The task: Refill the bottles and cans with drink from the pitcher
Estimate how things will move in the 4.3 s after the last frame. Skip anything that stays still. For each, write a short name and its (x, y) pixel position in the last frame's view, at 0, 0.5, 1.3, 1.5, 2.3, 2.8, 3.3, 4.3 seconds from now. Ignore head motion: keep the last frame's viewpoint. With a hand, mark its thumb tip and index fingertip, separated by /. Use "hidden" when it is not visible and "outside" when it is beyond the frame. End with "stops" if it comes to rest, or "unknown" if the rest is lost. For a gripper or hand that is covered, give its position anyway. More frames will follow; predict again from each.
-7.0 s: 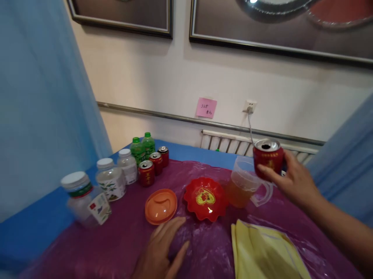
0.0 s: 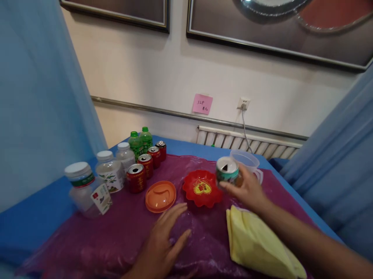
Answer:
teal green drink can: (228, 173) (160, 227) (127, 194) stops
orange pitcher lid: (160, 196) (160, 196) (160, 201) (174, 194) (221, 175) (221, 169) (231, 193) (245, 149)
left hand: (184, 230)/(186, 209) (163, 232)/(157, 207) (128, 210)/(119, 193) (147, 215)/(140, 195) (207, 172)/(201, 160) (212, 172)/(211, 173) (221, 179)/(219, 184) (206, 185)/(205, 181)
right hand: (221, 180)/(226, 164) (163, 249)/(169, 212) (169, 213)/(168, 215) (184, 212)/(180, 212) (238, 173)/(235, 178) (229, 174)/(231, 172) (236, 237)/(234, 178) (238, 148)/(247, 147)

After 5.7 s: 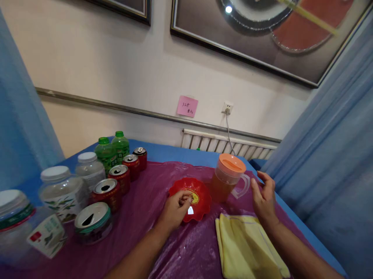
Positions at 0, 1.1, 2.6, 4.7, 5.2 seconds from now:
orange pitcher lid: (231, 164) (231, 164) (231, 164) (235, 162) (241, 156)
clear plastic pitcher: (226, 181) (226, 181) (226, 181) (230, 181) (235, 173)
left hand: (192, 198)/(194, 197) (130, 175)/(155, 191) (169, 143)/(165, 166) (225, 272)/(225, 235) (224, 271)/(224, 236)
right hand: (254, 180)/(257, 173) (295, 192)/(242, 191) (222, 153)/(208, 171) (250, 160)/(252, 171) (255, 157)/(258, 166)

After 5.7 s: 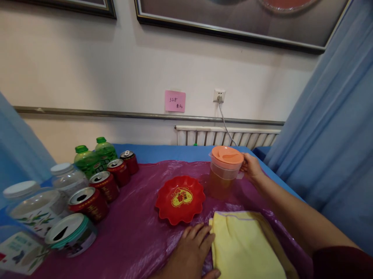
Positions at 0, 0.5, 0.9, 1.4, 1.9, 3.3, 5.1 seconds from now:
teal green drink can: (72, 235) (72, 235) (72, 235) (73, 243) (77, 229) (188, 189) (169, 186)
left hand: outside/(217, 238) outside/(216, 243) outside/(216, 273) (85, 267)/(84, 238) (85, 232)/(73, 218) (178, 200)/(176, 178) (174, 189)/(167, 185)
right hand: (240, 153)/(245, 162) (259, 162)/(260, 162) (185, 212)/(185, 210) (175, 238)/(173, 241) (185, 217)/(184, 218) (184, 202)/(195, 180) unknown

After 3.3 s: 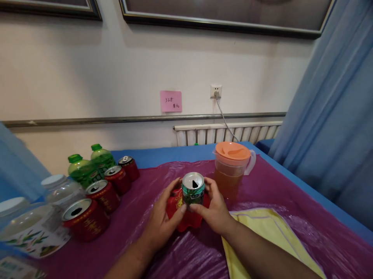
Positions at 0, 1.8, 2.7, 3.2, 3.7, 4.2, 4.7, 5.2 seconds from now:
teal green drink can: (193, 191) (172, 189) (173, 190) (174, 191) (178, 192) (177, 194) (180, 198) (181, 200)
orange pitcher lid: (233, 152) (233, 152) (232, 154) (213, 160) (207, 164) (204, 167) (201, 175) (201, 178)
clear plastic pitcher: (230, 173) (230, 173) (230, 176) (222, 181) (217, 184) (216, 187) (218, 193) (221, 195)
left hand: (183, 204)/(179, 180) (178, 192)/(170, 189) (179, 195)/(172, 189) (181, 197)/(173, 189) (184, 201)/(176, 186) (182, 207)/(174, 188) (184, 214)/(177, 192) (186, 218)/(180, 193)

